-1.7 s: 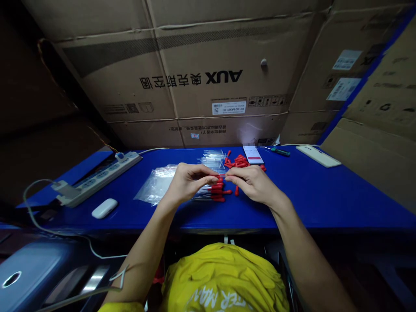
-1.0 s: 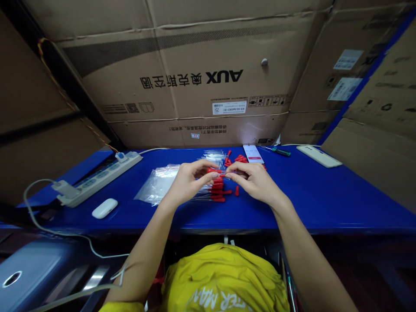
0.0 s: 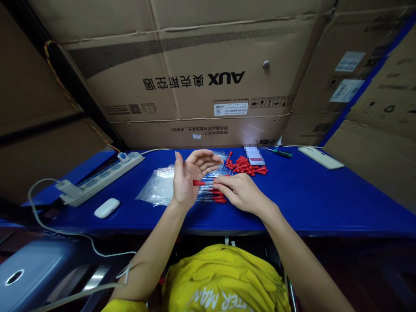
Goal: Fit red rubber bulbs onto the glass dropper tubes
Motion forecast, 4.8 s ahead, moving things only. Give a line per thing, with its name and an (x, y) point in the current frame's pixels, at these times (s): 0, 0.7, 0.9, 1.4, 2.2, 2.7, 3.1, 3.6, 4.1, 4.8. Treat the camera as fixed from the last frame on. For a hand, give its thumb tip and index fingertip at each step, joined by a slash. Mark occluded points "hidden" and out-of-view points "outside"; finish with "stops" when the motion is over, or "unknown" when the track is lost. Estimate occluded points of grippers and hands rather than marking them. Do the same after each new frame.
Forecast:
glass dropper with red bulb: (204, 184) (213, 174) (213, 174) (212, 175) (211, 177) (208, 172) (217, 168) stops
left hand: (178, 149)/(213, 155) (211, 161)/(200, 182) (210, 161)/(200, 180) (211, 162)/(202, 182) (208, 162)/(201, 183) (215, 166)/(209, 181) (209, 160)/(214, 166) (215, 162)/(218, 166) stops
right hand: (214, 185)/(213, 191) (221, 177)/(221, 180) (222, 175)/(222, 186) (220, 177)/(222, 188) (216, 178)/(215, 187) (215, 175)/(218, 189) (222, 170)/(223, 181) (225, 171)/(225, 182) (222, 171)/(223, 183) (221, 173)/(221, 181)

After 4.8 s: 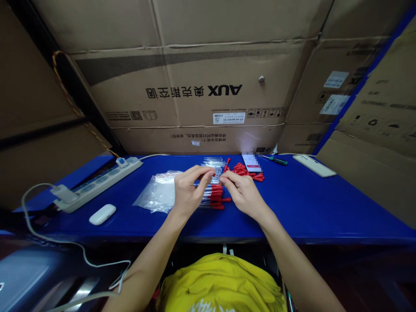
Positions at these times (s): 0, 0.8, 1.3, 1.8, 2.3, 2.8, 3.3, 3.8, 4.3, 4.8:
glass dropper with red bulb: (215, 175) (203, 170) (207, 173) (204, 173) (207, 176) (209, 178) (207, 171) (208, 176) (212, 184) (215, 185)
white wireless earbud: hidden hidden hidden (297, 159) (283, 181) (285, 183) stops
left hand: (213, 172)/(215, 172) (207, 173)/(202, 182) (210, 176)/(205, 183) (207, 176)/(207, 178) (207, 178)/(209, 177) (209, 180)/(210, 183) (208, 172)/(209, 175) (205, 178)/(210, 180) (204, 184)/(212, 185) (210, 185)/(214, 186)

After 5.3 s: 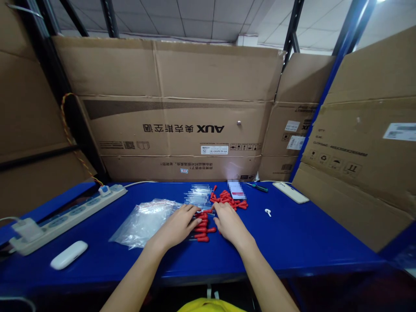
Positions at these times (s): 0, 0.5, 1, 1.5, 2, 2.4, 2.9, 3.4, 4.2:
red rubber bulb: hidden hidden (221, 202) (225, 194) (214, 199) (252, 190) (237, 207) (232, 208) (233, 209)
left hand: (200, 218)/(202, 214) (200, 219)/(203, 216) (200, 219)/(203, 216) (200, 215)/(201, 212) (200, 205)/(200, 206) (198, 203)/(200, 200) (198, 202)/(200, 200) (200, 204)/(200, 203) (199, 205)/(200, 204)
right hand: (216, 218)/(212, 212) (214, 217)/(214, 214) (223, 205)/(221, 206) (226, 192)/(227, 194) (211, 203)/(211, 202) (250, 192)/(247, 192) (237, 209)/(234, 205) (232, 211)/(231, 208) (234, 214)/(233, 212)

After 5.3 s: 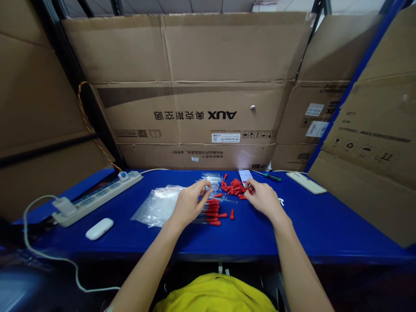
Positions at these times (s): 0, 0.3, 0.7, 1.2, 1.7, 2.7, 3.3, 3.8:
red rubber bulb: (246, 190) (235, 188) (221, 186) (222, 188) (219, 189) (217, 198) (228, 192) (224, 186)
clear glass dropper tube: (208, 188) (209, 189) (210, 186) (212, 188) (211, 190) (212, 199) (211, 192) (208, 189)
left hand: (210, 190)/(210, 190) (211, 190)/(211, 190) (210, 190)/(211, 189) (210, 192)/(214, 190) (211, 194)/(215, 192) (213, 201)/(216, 201) (203, 186)/(196, 200) (197, 179)/(187, 199)
right hand: (248, 192)/(246, 190) (236, 189)/(235, 188) (218, 190)/(219, 188) (218, 191)/(219, 191) (217, 192)/(219, 191) (218, 201)/(218, 198) (223, 194)/(223, 188) (225, 186)/(223, 186)

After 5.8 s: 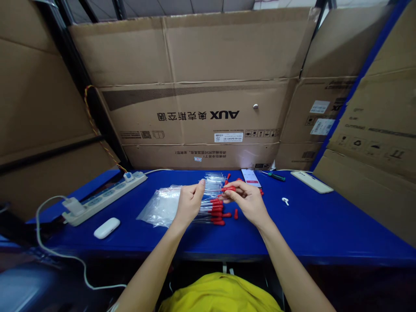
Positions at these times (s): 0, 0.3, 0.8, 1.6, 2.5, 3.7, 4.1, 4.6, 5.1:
right hand: (225, 190)/(224, 190) (234, 182)/(236, 199) (232, 183)/(234, 200) (229, 187)/(232, 200) (230, 188)/(231, 201) (226, 190)/(228, 191) stops

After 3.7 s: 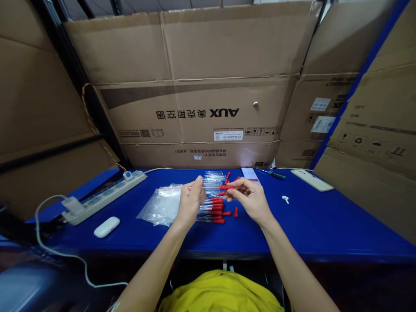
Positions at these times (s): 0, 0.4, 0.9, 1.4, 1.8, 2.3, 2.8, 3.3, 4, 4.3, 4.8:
red rubber bulb: (226, 187) (226, 188) (225, 189) (226, 189) (226, 190) (225, 190) (226, 192) (229, 189) (225, 193) (225, 194) (230, 195)
left hand: (205, 175)/(193, 195) (206, 176)/(194, 196) (207, 176)/(195, 196) (208, 177)/(195, 196) (208, 178)/(194, 197) (206, 176)/(194, 196) (208, 178)/(196, 197) (207, 177)/(196, 195) (205, 175)/(199, 195) (204, 176)/(200, 196) (202, 180)/(201, 200)
right hand: (226, 189)/(228, 189) (226, 190)/(227, 189) (225, 191)/(227, 192) (226, 191)/(228, 190) (226, 192)/(227, 191) (224, 193)/(226, 192) (225, 194)/(226, 194) (221, 194)/(221, 191) stops

